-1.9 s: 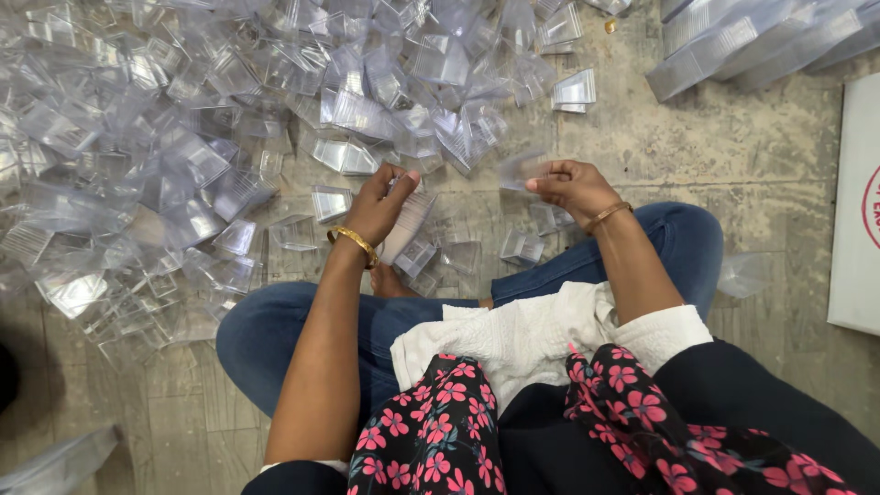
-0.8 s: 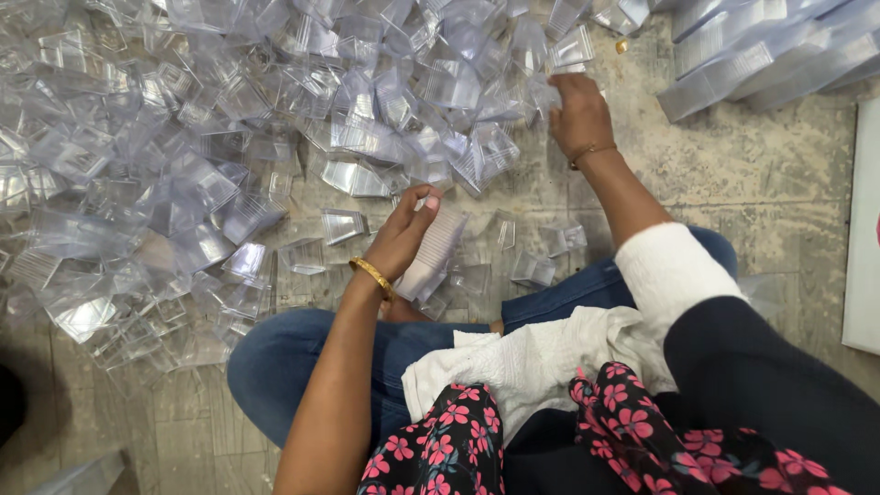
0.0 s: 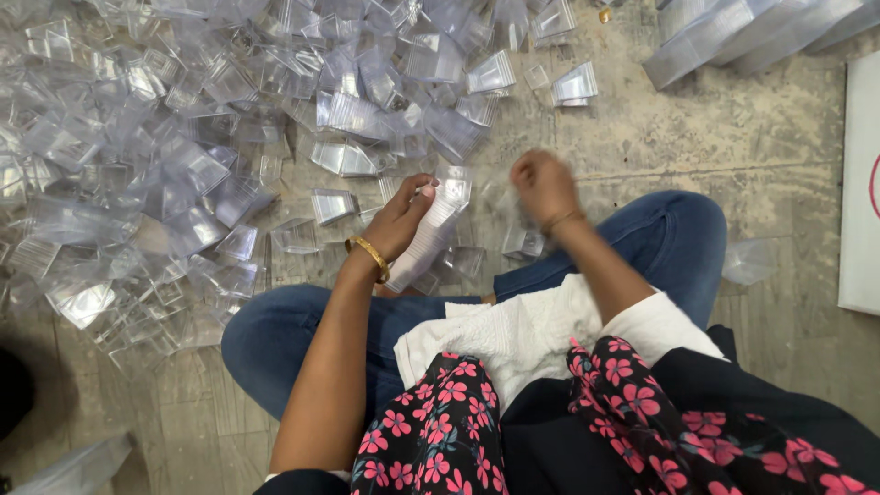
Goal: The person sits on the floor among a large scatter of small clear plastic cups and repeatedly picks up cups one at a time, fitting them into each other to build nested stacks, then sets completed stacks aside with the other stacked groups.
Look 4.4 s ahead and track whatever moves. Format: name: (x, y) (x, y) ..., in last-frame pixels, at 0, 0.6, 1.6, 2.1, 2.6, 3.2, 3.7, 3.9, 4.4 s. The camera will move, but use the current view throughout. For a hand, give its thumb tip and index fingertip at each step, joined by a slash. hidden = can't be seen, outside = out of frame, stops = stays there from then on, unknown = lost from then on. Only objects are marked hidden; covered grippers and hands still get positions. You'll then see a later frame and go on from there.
stack of nested clear cups: (429, 234) (450, 259) (431, 261) (434, 274) (447, 251) (442, 237) (443, 236) (449, 242) (439, 195)
clear plastic cup: (575, 85) (575, 85) (575, 85) (575, 85) (575, 85) (512, 174) (484, 186) (475, 201) hidden
left hand: (430, 191)/(435, 183) (458, 225)/(447, 209) (424, 209)/(440, 212) (431, 228)/(440, 218) (433, 203)/(449, 196) (425, 184)/(447, 185) (428, 182)/(451, 174) (433, 187)/(460, 180) (393, 167)/(403, 140)
right hand: (516, 169)/(514, 169) (498, 265)/(466, 179) (769, 262)/(832, 231) (733, 228)/(793, 187) (554, 129)/(545, 140) (527, 155)/(524, 151) (504, 175)/(499, 169) (494, 199)/(485, 190) (454, 257)/(469, 211)

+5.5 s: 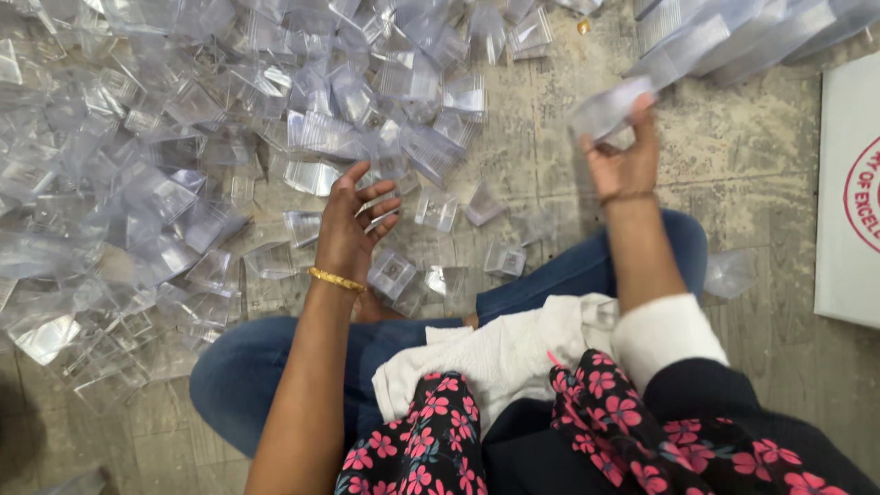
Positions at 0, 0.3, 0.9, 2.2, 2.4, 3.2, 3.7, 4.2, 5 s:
stack of nested clear cups: (612, 113) (685, 31) (693, 7) stops
stack of nested clear cups: (430, 154) (430, 154) (430, 154) (433, 205) (432, 206) (417, 214) (431, 210) (393, 210) (407, 213)
left hand: (346, 178)/(366, 166) (342, 181)/(364, 171) (342, 179)/(365, 173) (451, 228)/(421, 180) (449, 228)/(421, 183) (434, 213)/(410, 192) (436, 213)/(412, 192) (406, 194)/(392, 186) (424, 200)/(402, 184)
right hand: (650, 102)/(630, 94) outside/(715, 21) (492, 186)/(482, 154) (463, 221)/(458, 207) (458, 225)/(456, 209) (452, 227)/(447, 203) (473, 211)/(473, 191) (554, 153)/(546, 132) (503, 183)/(508, 173)

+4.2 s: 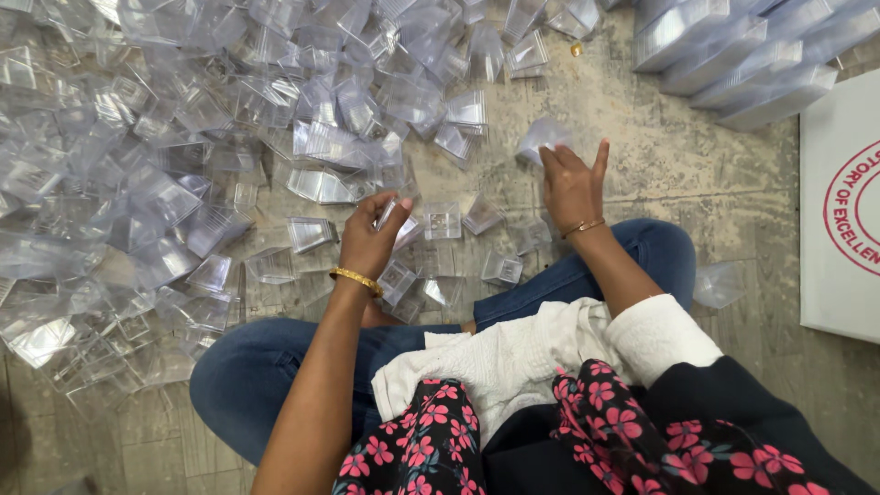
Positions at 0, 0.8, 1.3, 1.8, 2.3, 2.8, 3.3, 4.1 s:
stack of nested clear cups: (395, 220) (406, 226) (417, 232) (443, 256) (411, 258) (407, 258) (405, 252) (414, 238)
few nested clear cups: (543, 142) (539, 138) (540, 138) (454, 236) hidden hidden hidden hidden
left hand: (407, 205)/(393, 197) (425, 211)/(404, 196) (434, 217)/(422, 195) (452, 235)/(452, 204) (425, 215)/(414, 199) (416, 209)/(406, 195) (407, 207)/(404, 207) (379, 186)/(386, 156)
right hand: (551, 169)/(543, 149) (502, 196)/(507, 187) (504, 170)/(515, 145) (469, 217)/(467, 187) (482, 157)/(477, 154) (470, 171)/(467, 161) (490, 97)/(502, 79) (424, 287)/(422, 243)

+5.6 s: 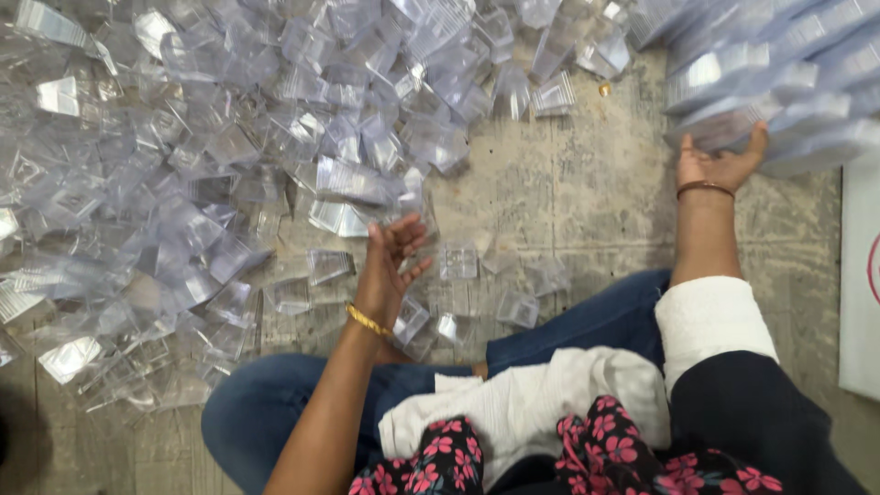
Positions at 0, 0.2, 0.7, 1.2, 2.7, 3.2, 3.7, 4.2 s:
short stack of clear cups: hidden hidden hidden hidden (448, 176) (448, 176) (443, 165) (461, 229)
left hand: (370, 225)/(417, 218) (397, 221)/(430, 220) (367, 12)/outside (404, 90)/(386, 66) (401, 239)/(401, 229) (422, 247)/(412, 238) (414, 242)/(412, 238) (433, 250)/(430, 224)
right hand: (770, 111)/(734, 103) (644, 116)/(653, 117) outside (481, 82)/(493, 46) (453, 225)/(452, 214) (446, 262)/(430, 254) (455, 169)/(463, 138) (470, 269)/(484, 248)

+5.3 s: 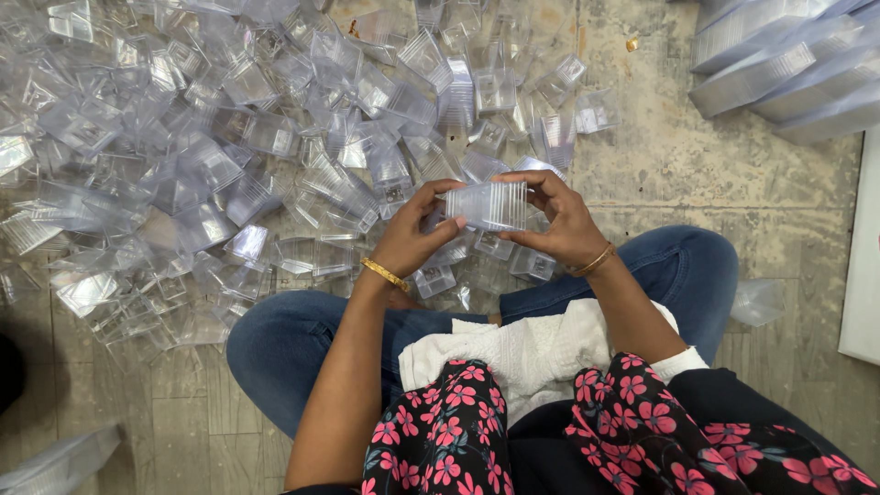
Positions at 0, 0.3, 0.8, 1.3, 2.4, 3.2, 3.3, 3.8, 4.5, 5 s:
stack of nested clear cups: (458, 209) (456, 210) (457, 218) (454, 216) (445, 260) (477, 289) (447, 282) (449, 276) (439, 261) (440, 259)
short stack of clear cups: (500, 205) (499, 208) (506, 218) (506, 216) (749, 291) hidden hidden hidden hidden hidden
few nested clear cups: hidden hidden hidden hidden hidden hidden hidden (484, 175) (516, 194) (527, 196)
left hand: (463, 225)/(461, 189) (464, 227)/(462, 191) (463, 227)/(464, 199) (460, 224)/(461, 197) (459, 223)/(468, 222) (475, 265)/(488, 244) (442, 249)/(454, 234) (459, 244)/(454, 226) (436, 213)/(439, 216) (442, 213)/(441, 216)
right hand: (502, 237)/(507, 184) (500, 242)/(506, 184) (498, 252)/(496, 192) (502, 249)/(506, 187) (720, 313)/(787, 281) (508, 248)/(496, 228) (541, 218)/(542, 216) (544, 201)/(543, 195) (525, 178)/(524, 170) (548, 182)/(545, 179)

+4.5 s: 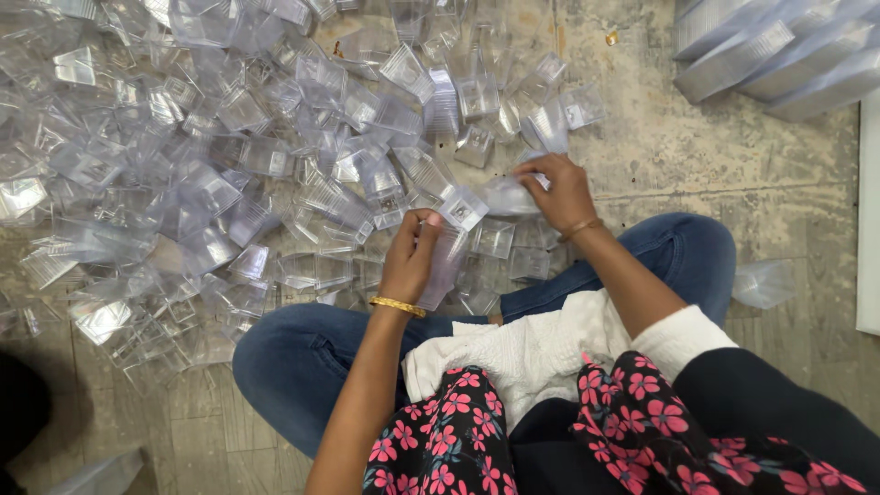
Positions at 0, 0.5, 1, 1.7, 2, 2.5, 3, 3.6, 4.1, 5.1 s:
stack of nested clear cups: (440, 267) (441, 265) (443, 269) (450, 260) (458, 269) (461, 286) (455, 283) (437, 262) (450, 264) (443, 234)
few nested clear cups: (512, 195) (523, 197) (516, 196) (459, 231) hidden hidden hidden hidden hidden hidden
left hand: (433, 221)/(438, 223) (439, 220)/(438, 223) (445, 224)/(441, 223) (439, 218)/(449, 211) (455, 230)/(467, 225) (462, 240)/(480, 239) (450, 224)/(467, 224) (399, 205)/(442, 200) (432, 214)/(461, 206) (441, 237)/(405, 171)
right hand: (520, 179)/(519, 172) (544, 181)/(541, 178) (536, 187)/(533, 179) (544, 230)/(537, 225) (546, 230)/(541, 223) (535, 232)/(523, 225) (539, 199)/(539, 188) (491, 206)/(487, 197) (526, 207)/(518, 197) (458, 295)/(487, 228)

